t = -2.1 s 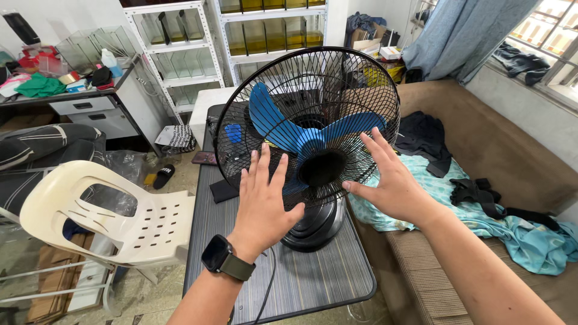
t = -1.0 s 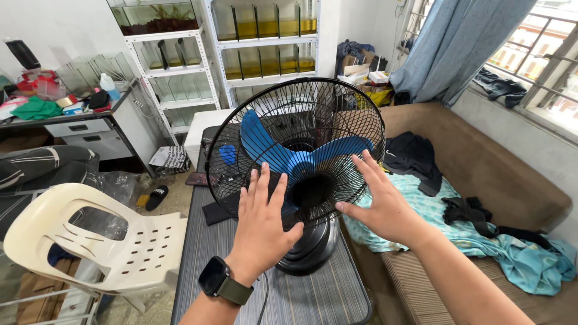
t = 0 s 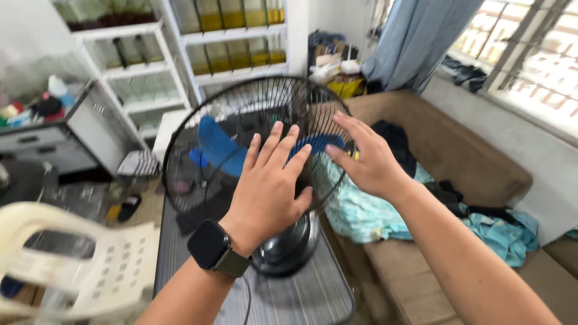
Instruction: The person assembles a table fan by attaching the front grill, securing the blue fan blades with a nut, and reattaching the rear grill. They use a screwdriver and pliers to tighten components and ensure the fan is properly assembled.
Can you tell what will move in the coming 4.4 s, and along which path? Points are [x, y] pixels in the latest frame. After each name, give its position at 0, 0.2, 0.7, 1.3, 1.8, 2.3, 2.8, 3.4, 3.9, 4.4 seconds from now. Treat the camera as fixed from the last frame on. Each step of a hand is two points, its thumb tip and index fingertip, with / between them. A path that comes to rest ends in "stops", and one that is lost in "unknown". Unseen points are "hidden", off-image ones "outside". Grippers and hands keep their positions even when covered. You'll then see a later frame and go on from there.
black wire front fan grill: [260, 162] [260, 162] [267, 156] [272, 158] [273, 163] [279, 160] [281, 161] [277, 164] [269, 163] [274, 165]
left hand: [308, 191]/[305, 146] [316, 155]/[317, 114] [345, 114]/[335, 85] [340, 107]/[333, 91] [339, 106]/[332, 89] [329, 90]/[337, 70] [160, 185]/[165, 196] [167, 179]/[166, 195] [150, 187]/[158, 193] [230, 249]/[239, 248]
right hand: [333, 153]/[339, 121] [365, 105]/[366, 94] [359, 116]/[357, 127] [353, 114]/[353, 125] [358, 119]/[357, 125] [349, 93]/[347, 88] [165, 170]/[159, 161] [165, 180]/[174, 175] [137, 197]/[139, 192] [233, 276]/[232, 275]

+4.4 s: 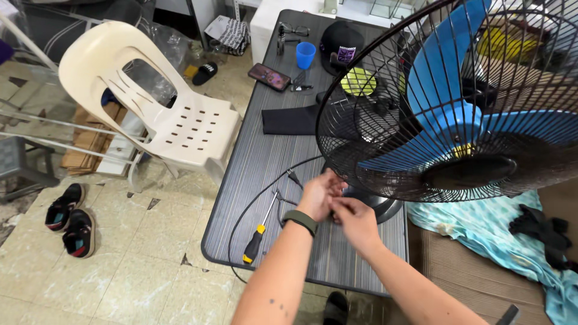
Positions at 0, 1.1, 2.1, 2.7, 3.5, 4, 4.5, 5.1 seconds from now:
black wire front fan grill: [456, 108] [474, 104] [473, 101] [468, 95] [521, 118] [522, 116] [545, 109] [550, 103]
left hand: [328, 171]/[337, 175] [401, 214]/[390, 196] [467, 206]/[461, 195] [341, 190]/[347, 185] [360, 111]/[331, 93] [366, 110]/[332, 89] [371, 110]/[334, 86] [340, 131]/[295, 103]
right hand: [333, 204]/[330, 201] [457, 190]/[451, 188] [464, 184]/[462, 178] [541, 171]/[523, 164] outside outside outside outside

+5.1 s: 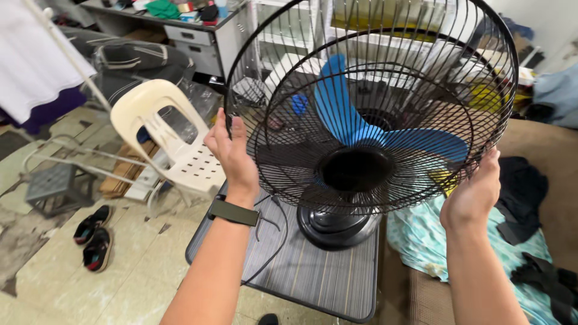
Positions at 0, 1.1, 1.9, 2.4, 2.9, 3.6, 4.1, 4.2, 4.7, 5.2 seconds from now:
black wire front fan grill: [368, 108] [145, 123] [192, 158] [241, 155] [249, 154] [248, 147] [249, 151] [248, 151] [257, 161] [258, 164]
left hand: [235, 120]/[222, 110] [36, 157]/[44, 145] [128, 149]/[134, 156] [206, 132]/[204, 140] [218, 131]/[218, 140] [220, 137]/[211, 142] [226, 181]/[219, 170] [237, 197]/[237, 193] [252, 212]/[250, 213] [255, 212]/[253, 212]
right hand: [497, 157]/[480, 134] [270, 147]/[283, 134] [265, 147]/[270, 154] [298, 157]/[307, 168] [298, 156]/[309, 169] [285, 171]/[298, 174] [246, 212]/[253, 218] [250, 212]/[255, 216] [257, 221]/[261, 224] [257, 232]/[262, 236]

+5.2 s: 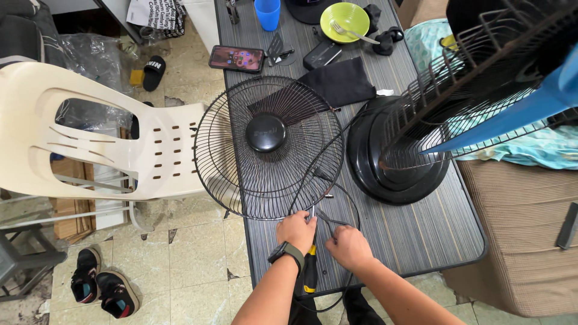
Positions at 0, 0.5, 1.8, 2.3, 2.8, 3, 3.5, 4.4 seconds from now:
black-handled pliers: [331, 226] [349, 220] [512, 125] [526, 104] [519, 104] [514, 101] [512, 99] [519, 95]
blue three-blade fan propeller: [546, 101] [546, 101] [546, 101] [565, 75] [566, 74] [577, 73] stops
left hand: [314, 218]/[307, 216] [347, 219]/[344, 212] outside outside/[544, 108] outside/[541, 93] outside/[555, 91] outside/[560, 84] outside/[556, 85]
right hand: [331, 240]/[339, 239] [356, 239]/[363, 237] outside outside outside outside outside outside

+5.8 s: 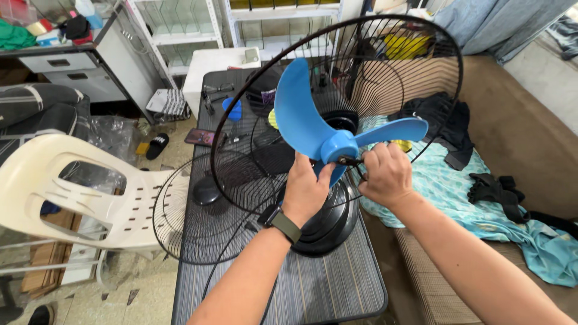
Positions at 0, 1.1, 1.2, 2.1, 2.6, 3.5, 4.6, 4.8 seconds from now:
black-handled pliers: [355, 163] [357, 161] [355, 161] [339, 176] [330, 211] [272, 263] hidden hidden
left hand: [332, 163]/[313, 139] [332, 165]/[313, 139] [331, 165]/[314, 141] [330, 165]/[312, 149] [332, 205]/[328, 203] [273, 273]/[265, 264] [315, 200]/[308, 190] [329, 177]/[310, 160]
right hand: [368, 174]/[367, 159] [373, 171]/[370, 157] [372, 171]/[370, 158] [313, 187]/[333, 182] [314, 227]/[331, 206] [280, 273]/[279, 259] [343, 193]/[348, 188] [341, 169]/[349, 160]

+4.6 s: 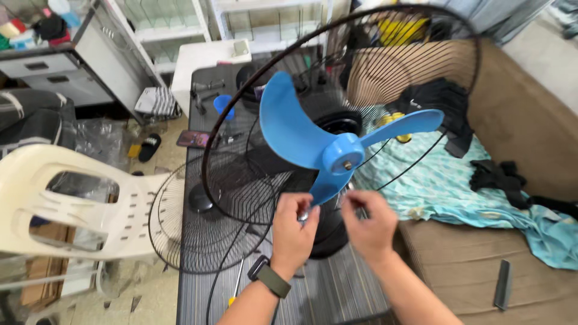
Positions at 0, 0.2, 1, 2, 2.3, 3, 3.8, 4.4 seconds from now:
left hand: [316, 212]/[309, 202] [331, 188]/[309, 171] [330, 174]/[319, 163] [330, 174]/[320, 163] [328, 173]/[319, 162] stops
right hand: [346, 202]/[351, 197] [344, 180]/[352, 170] [342, 177]/[352, 169] [342, 177]/[351, 169] stops

